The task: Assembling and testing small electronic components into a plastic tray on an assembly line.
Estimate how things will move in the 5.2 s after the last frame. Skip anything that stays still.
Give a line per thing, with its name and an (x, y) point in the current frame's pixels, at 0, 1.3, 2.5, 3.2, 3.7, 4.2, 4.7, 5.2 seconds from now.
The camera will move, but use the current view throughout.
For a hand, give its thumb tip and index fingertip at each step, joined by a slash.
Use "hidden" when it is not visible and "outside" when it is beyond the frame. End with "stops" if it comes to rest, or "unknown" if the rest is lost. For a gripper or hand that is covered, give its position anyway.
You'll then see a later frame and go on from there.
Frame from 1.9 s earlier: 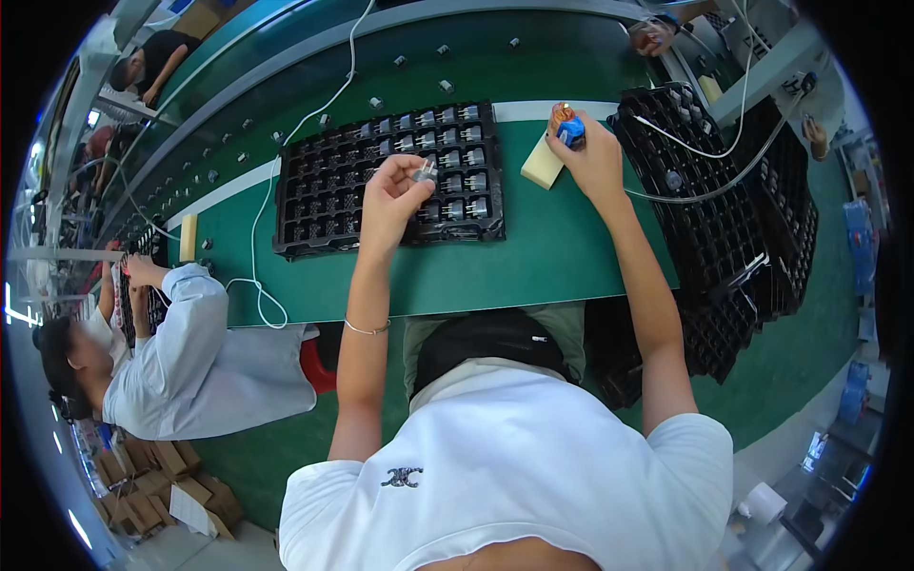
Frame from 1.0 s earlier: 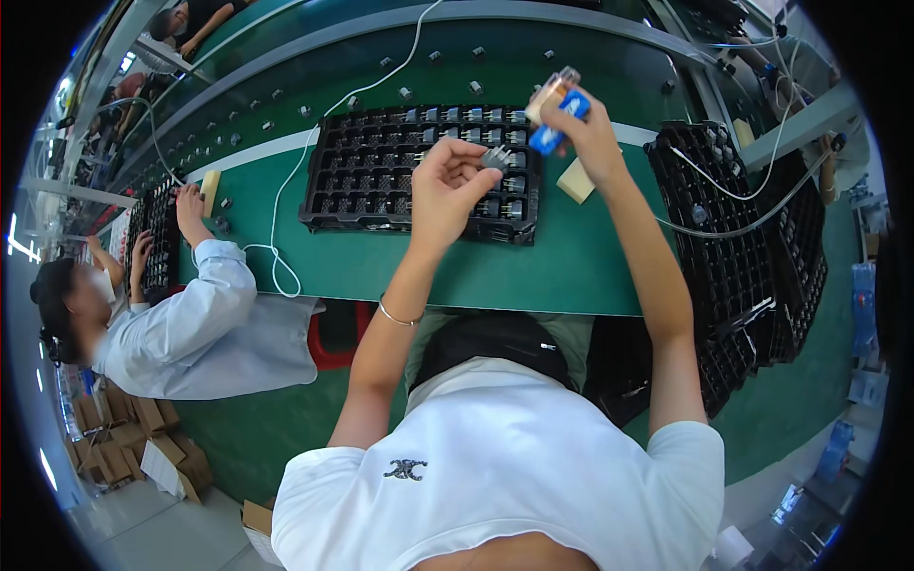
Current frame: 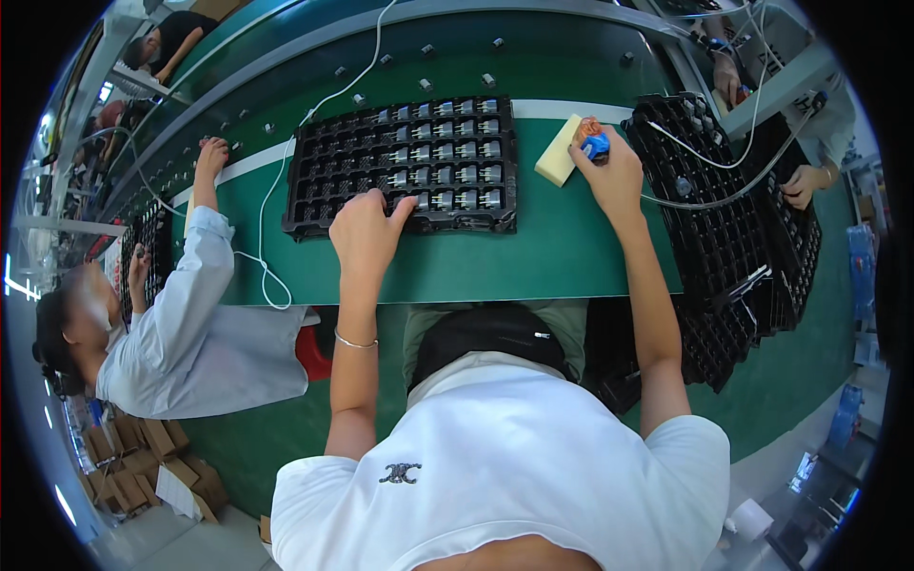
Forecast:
blue and orange handheld tester: (593, 141) (565, 84) (543, 125) (544, 175) (592, 139) (582, 138) (584, 136) (540, 64)
small gray plug component: hidden (448, 163) (494, 158) (517, 195) hidden hidden hidden hidden
small gray plug component: hidden hidden hidden hidden hidden (444, 161) (462, 170) (455, 164)
left hand: (411, 202)/(378, 211) (454, 173)/(446, 160) (495, 168)/(488, 148) (521, 207)/(502, 189) (430, 198)/(400, 210) (455, 170)/(432, 159) (469, 177)/(452, 165) (463, 174)/(456, 158)
right hand: (575, 146)/(593, 131) (547, 98)/(568, 85) (532, 116)/(522, 121) (542, 167)/(525, 162) (575, 146)/(593, 133) (569, 145)/(588, 133) (569, 146)/(588, 131) (523, 73)/(534, 58)

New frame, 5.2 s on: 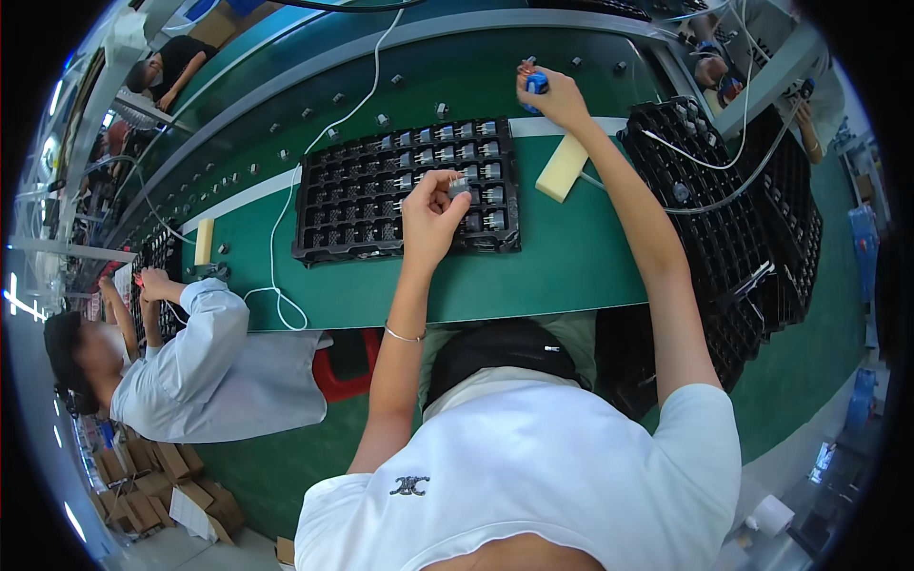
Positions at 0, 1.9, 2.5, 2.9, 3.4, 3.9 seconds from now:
blue and orange handheld tester: (534, 81) (581, 153) (581, 153) (574, 131) (515, 79) (532, 162)
small gray plug component: (458, 187) hidden hidden hidden hidden (476, 104)
small gray plug component: hidden hidden (451, 178) (450, 180) (452, 177) (500, 181)
left hand: (467, 196)/(460, 181) (406, 197)/(386, 207) (456, 183)/(449, 172) (455, 186)/(449, 177) (451, 184)/(450, 163) (496, 195)/(484, 180)
right hand: (518, 92)/(528, 76) (568, 161)/(583, 144) (568, 162)/(584, 145) (558, 136)/(575, 122) (505, 91)/(514, 77) (517, 167)/(510, 149)

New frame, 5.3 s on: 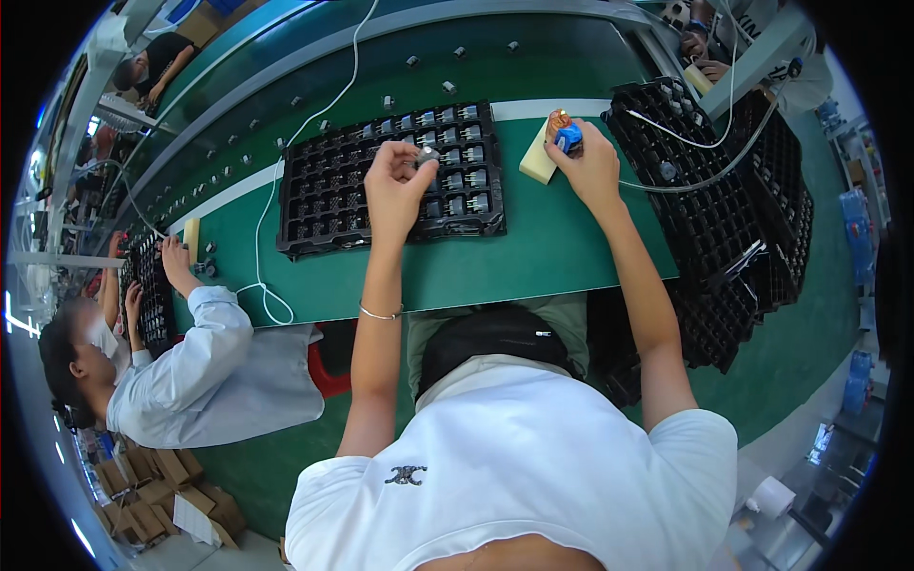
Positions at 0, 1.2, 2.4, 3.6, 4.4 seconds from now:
blue and orange handheld tester: (564, 133) (505, 64) (518, 161) (562, 133) (524, 63)
small gray plug component: (427, 157) (415, 161) (476, 188) hidden hidden
left hand: (432, 162)/(417, 154) (433, 163)/(430, 155) (499, 195)/(484, 180) (445, 170)/(427, 163) (437, 161)/(436, 155)
right hand: (550, 143)/(566, 125) (495, 79)/(504, 67) (514, 161)/(499, 155) (549, 141)/(566, 124) (512, 73)/(521, 52)

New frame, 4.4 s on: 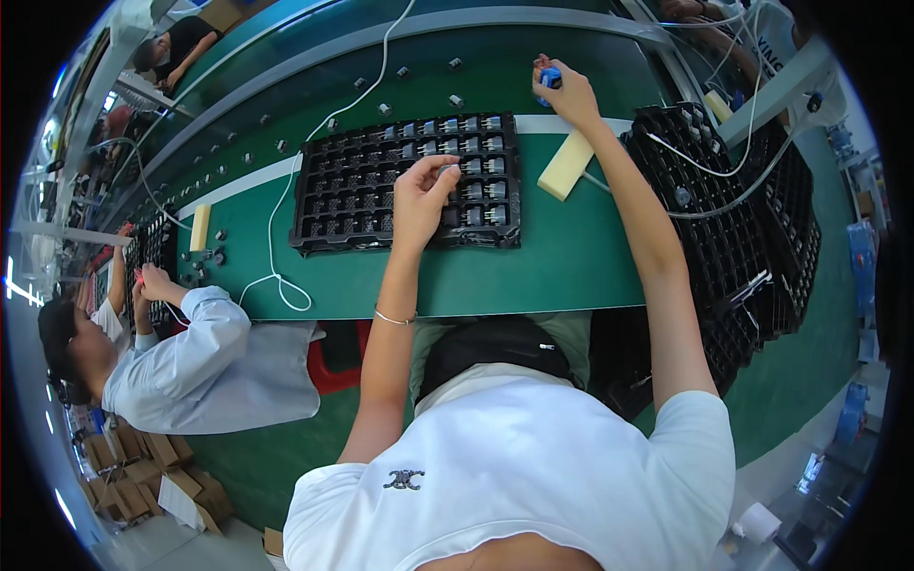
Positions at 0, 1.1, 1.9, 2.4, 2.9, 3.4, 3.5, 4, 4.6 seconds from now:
blue and orange handheld tester: (548, 77) (550, 169) (591, 151) (586, 149) (592, 140) (587, 148) (586, 148) (586, 148) (561, 94)
small gray plug component: (450, 170) (505, 201) hidden hidden hidden hidden hidden hidden hidden
small gray plug component: hidden hidden hidden hidden (446, 159) (450, 179) stops
left hand: (458, 169)/(457, 163) (521, 207)/(499, 192) (404, 131)/(371, 139) (391, 126)/(371, 133) (430, 150)/(428, 152) (442, 172)/(450, 168) (440, 170)/(449, 167) (443, 173)/(451, 170) (440, 171)/(456, 169)
right hand: (536, 86)/(546, 66) (541, 161)/(525, 158) (573, 156)/(592, 138) (571, 157)/(590, 140) (580, 141)/(591, 139) (573, 157)/(590, 148) (572, 157)/(590, 149) (573, 161)/(589, 149) (551, 107)/(563, 91)

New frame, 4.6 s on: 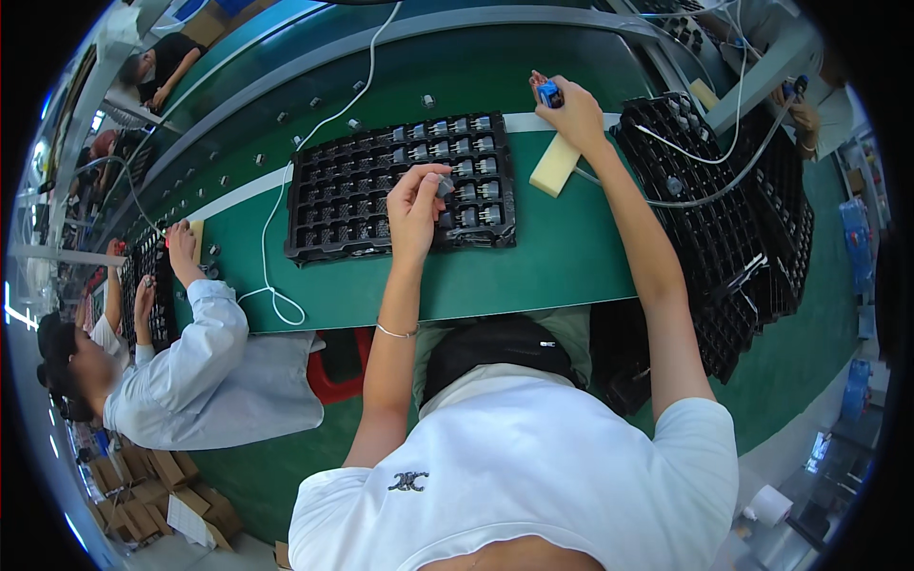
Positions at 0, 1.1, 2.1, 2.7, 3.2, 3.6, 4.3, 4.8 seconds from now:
blue and orange handheld tester: (547, 91) (531, 150) (573, 144) (573, 143) (561, 107) (525, 76) (523, 155) (583, 141)
small gray plug component: (444, 184) (495, 166) hidden hidden hidden hidden (496, 96) (496, 96)
small gray plug component: hidden hidden hidden (445, 170) (445, 174) (447, 170) (498, 174) hidden
left hand: (431, 173)/(447, 170) (501, 176)/(488, 163) (406, 148)/(377, 156) (455, 178)/(441, 168) (454, 177)/(448, 168) (452, 176)/(446, 162) (505, 188)/(488, 168) (425, 148)/(393, 153)
right hand: (538, 105)/(549, 88) (524, 148)/(507, 141) (560, 155)/(575, 134) (561, 155)/(576, 137) (546, 117)/(559, 97) (517, 89)/(526, 74) (515, 159)/(505, 155) (565, 151)/(581, 139)

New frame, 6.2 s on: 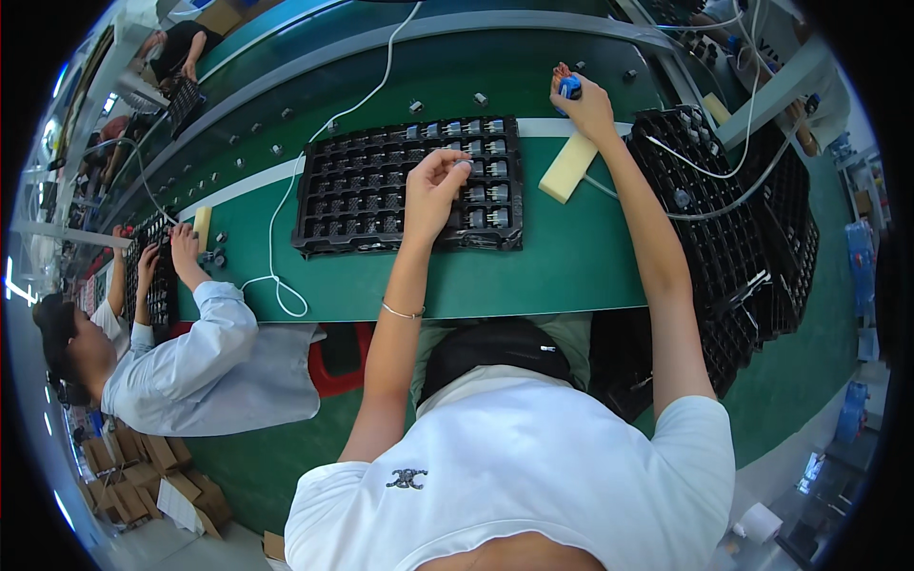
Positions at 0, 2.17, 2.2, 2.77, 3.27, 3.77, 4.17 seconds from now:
blue and orange handheld tester: (568, 86) (589, 152) (589, 153) (597, 149) (585, 150) (585, 152) (584, 145)
right hand: (552, 98)/(565, 86) (575, 163)/(592, 146) (575, 163)/(592, 146) (584, 152)/(592, 149) (569, 161)/(588, 155) (570, 163)/(588, 157) (568, 156)/(588, 150)

